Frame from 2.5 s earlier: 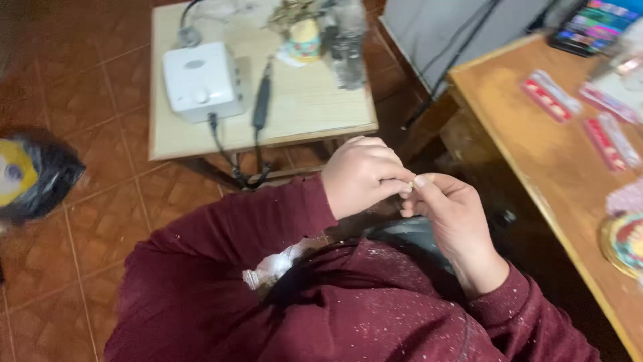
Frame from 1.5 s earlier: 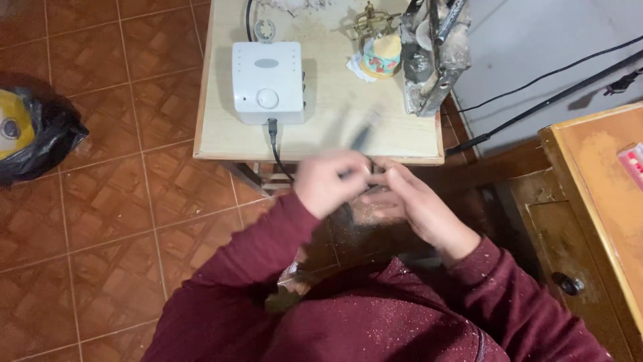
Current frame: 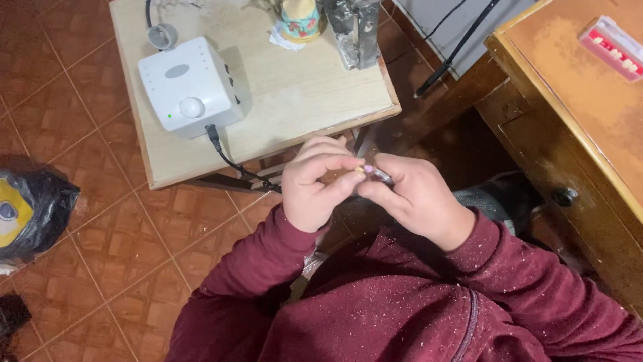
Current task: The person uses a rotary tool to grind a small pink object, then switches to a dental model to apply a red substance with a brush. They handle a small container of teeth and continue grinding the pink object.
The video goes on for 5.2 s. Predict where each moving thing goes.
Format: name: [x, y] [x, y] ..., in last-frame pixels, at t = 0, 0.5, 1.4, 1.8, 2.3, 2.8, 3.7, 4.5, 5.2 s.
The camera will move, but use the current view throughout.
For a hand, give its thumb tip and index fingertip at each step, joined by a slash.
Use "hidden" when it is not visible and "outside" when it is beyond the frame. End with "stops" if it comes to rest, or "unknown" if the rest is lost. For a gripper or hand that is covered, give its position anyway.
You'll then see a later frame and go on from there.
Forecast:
right hand: [360, 190]/[371, 181] [368, 186]/[382, 184] [365, 184]/[383, 182] [362, 185]/[383, 183] [366, 184]/[386, 180] [366, 183]/[389, 181] [366, 184]/[388, 182] [368, 181]/[377, 183] [364, 183]/[385, 183]

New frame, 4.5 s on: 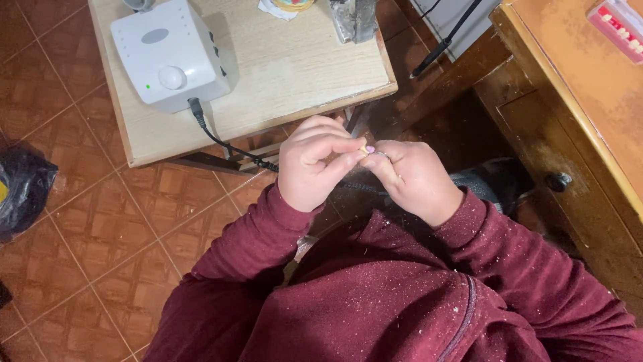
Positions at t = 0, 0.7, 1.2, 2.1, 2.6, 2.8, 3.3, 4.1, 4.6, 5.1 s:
right hand: [362, 159]/[372, 163] [359, 161]/[380, 164] [362, 165]/[384, 160] [363, 164]/[387, 162] [363, 163]/[381, 164] [362, 162]/[374, 164] [361, 163]/[379, 166] [364, 163]/[389, 162] [360, 162]/[369, 163] [369, 154]/[382, 153]

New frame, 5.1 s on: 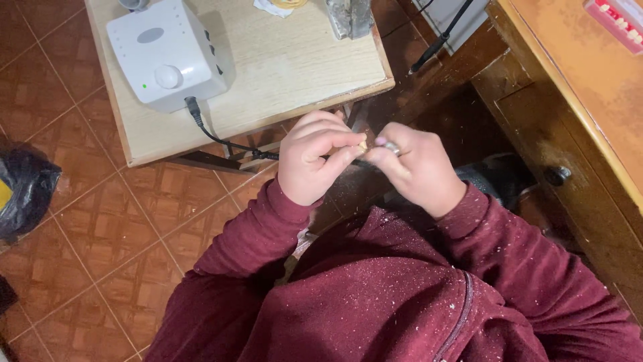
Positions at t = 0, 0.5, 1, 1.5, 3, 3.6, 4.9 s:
black rotary handpiece with pink bit: [393, 149] [408, 147] [414, 144] [419, 147] [434, 125] [259, 56] [327, 106]
small artificial tooth: [363, 146] [370, 153] [374, 151] [376, 154] hidden hidden hidden
left hand: [359, 150]/[359, 138] [367, 155]/[369, 142] [370, 154]/[370, 144] [371, 158]/[376, 146] [340, 164]/[339, 162] [288, 91]/[285, 90] [627, 262]/[612, 255]
right hand: [368, 150]/[381, 149] [375, 151]/[373, 156] [381, 150]/[378, 156] [384, 153]/[383, 161] [396, 118]/[423, 110] [386, 122]/[399, 81] outside

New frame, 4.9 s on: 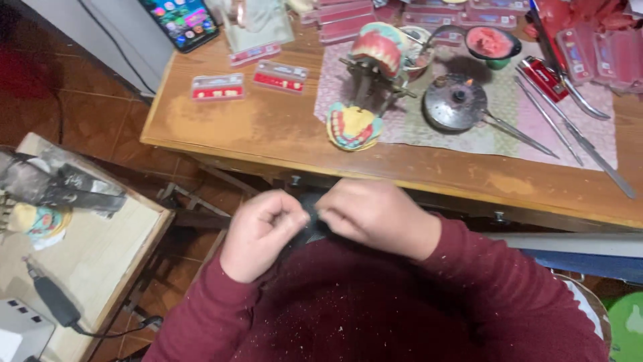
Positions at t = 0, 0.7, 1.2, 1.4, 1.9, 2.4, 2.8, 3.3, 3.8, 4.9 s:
hinged articulator with dental models: [369, 88] [369, 88] [379, 94] stops
left hand: [303, 216]/[296, 219] [362, 164]/[339, 80] [358, 158]/[341, 79] [357, 157]/[342, 81] stops
right hand: [326, 220]/[325, 210] [371, 140]/[369, 136] [372, 140]/[367, 138] [371, 141]/[368, 142] [371, 142]/[368, 142] [372, 142]/[365, 135] [373, 142]/[366, 137] [370, 141]/[365, 135] stops

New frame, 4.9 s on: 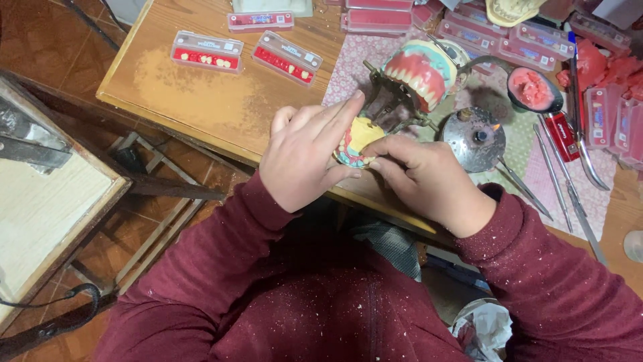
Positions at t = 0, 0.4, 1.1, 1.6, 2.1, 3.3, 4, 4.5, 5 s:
hinged articulator with dental models: [394, 104] [393, 103] [394, 103] [394, 104] [394, 102] [394, 106] [418, 122] [421, 118] [414, 150]
metal wax spatula: [521, 187] [521, 187] [521, 187] [521, 187] [521, 187] [521, 187] [545, 185] [565, 184] [539, 170]
left hand: [354, 179]/[357, 94] [354, 179]/[356, 95] [355, 179]/[357, 96] [356, 180]/[358, 96] [355, 179]/[357, 96] [364, 182]/[361, 92] [437, 128]/[473, 48] [456, 105]/[467, 49] [458, 110]/[460, 78]
right hand: [374, 165]/[368, 154] [372, 165]/[369, 153] [375, 166]/[373, 154] [374, 166]/[372, 155] [376, 164]/[374, 154] [424, 161]/[423, 136] [574, 202]/[563, 201] [561, 169]/[558, 149] [555, 165]/[532, 144]

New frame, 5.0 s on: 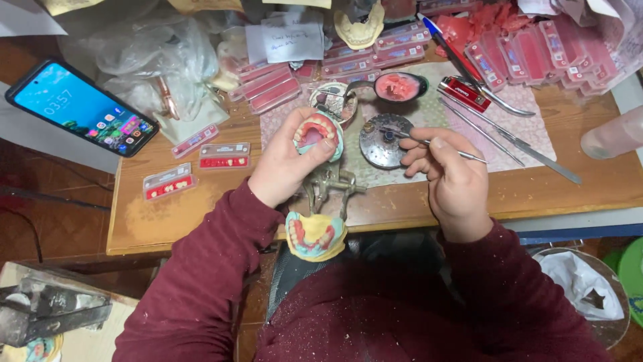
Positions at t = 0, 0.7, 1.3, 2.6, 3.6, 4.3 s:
hinged articulator with dental models: [320, 187] [312, 193] [311, 195] stops
metal wax spatula: [438, 146] [438, 144] [441, 144] [407, 176] [400, 179] [395, 197]
left hand: [331, 144]/[326, 117] [333, 149]/[337, 126] [334, 156]/[341, 133] [337, 159]/[345, 136] [334, 161]/[343, 135] [337, 165]/[344, 144]
right hand: [440, 139]/[418, 131] [444, 134]/[425, 134] [449, 134]/[430, 132] [378, 161]/[390, 165] [366, 164]/[384, 173] [359, 175]/[375, 183]

